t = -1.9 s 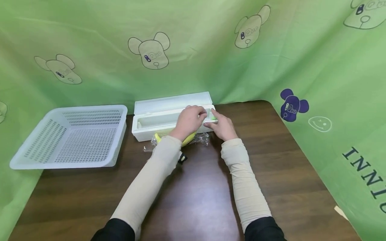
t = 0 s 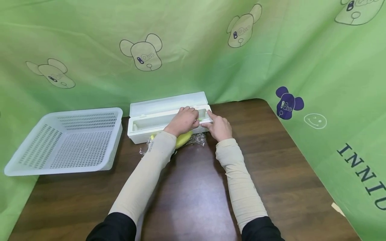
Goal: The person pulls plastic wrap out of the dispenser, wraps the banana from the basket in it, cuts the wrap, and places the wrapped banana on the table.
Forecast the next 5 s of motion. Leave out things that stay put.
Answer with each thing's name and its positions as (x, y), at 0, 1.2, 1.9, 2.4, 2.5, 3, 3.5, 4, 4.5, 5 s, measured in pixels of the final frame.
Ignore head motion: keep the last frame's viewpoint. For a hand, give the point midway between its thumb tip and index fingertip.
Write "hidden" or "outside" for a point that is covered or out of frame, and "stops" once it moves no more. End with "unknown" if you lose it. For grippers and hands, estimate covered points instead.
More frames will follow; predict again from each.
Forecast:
green sliding cutter: hidden (186, 123) (178, 124) (173, 124) (172, 124) (166, 126) (159, 127) (153, 127) (149, 128) (146, 128)
left hand: (207, 121) (195, 122) (185, 124) (181, 124) (180, 124) (174, 125) (166, 126) (162, 126) (156, 127) (153, 128)

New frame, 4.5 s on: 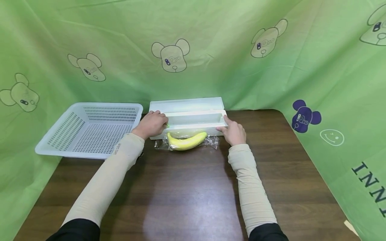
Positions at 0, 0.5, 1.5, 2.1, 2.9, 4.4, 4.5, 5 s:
yellow banana bunch: (186, 143) (186, 143) (186, 143) (186, 143) (186, 143) (188, 155) stops
clear plastic wrap sheet: (186, 141) (186, 141) (186, 141) (186, 141) (188, 145) (188, 153) (188, 154) (183, 155)
green sliding cutter: (168, 126) (165, 126) (154, 127) hidden hidden (147, 127) stops
left hand: (174, 125) (171, 126) (160, 126) (170, 128) (170, 133) (169, 159) (166, 160) (166, 150)

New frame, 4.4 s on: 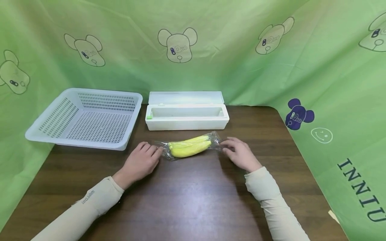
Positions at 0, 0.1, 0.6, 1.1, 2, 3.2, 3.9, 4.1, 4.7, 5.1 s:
yellow banana bunch: (189, 147) (191, 147) (188, 148) (185, 142) (192, 136) (190, 135) (188, 136) (191, 134) stops
clear plastic wrap sheet: (189, 145) (190, 146) (184, 148) (183, 140) (192, 136) (190, 135) (188, 136) (191, 134) stops
left hand: (170, 151) (168, 152) (169, 142) (179, 128) (195, 117) (173, 104) (182, 113) (186, 112) (188, 114) (182, 113)
right hand: (232, 146) (234, 141) (203, 145) (200, 144) (202, 139) (201, 139) (202, 139) (205, 138) (203, 137) (208, 133)

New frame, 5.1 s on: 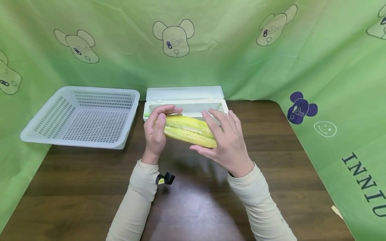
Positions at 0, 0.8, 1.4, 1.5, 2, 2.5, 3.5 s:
yellow banana bunch: (191, 131) (198, 140) (215, 146) (215, 145) (222, 137) (224, 127) (217, 125)
clear plastic wrap sheet: (191, 131) (198, 140) (215, 146) (215, 145) (222, 136) (224, 126) (217, 125)
left hand: (179, 111) (184, 115) (205, 123) (205, 122) (198, 113) (212, 119) (206, 116)
right hand: (206, 131) (216, 142) (237, 144) (238, 142) (254, 126) (260, 112) (244, 119)

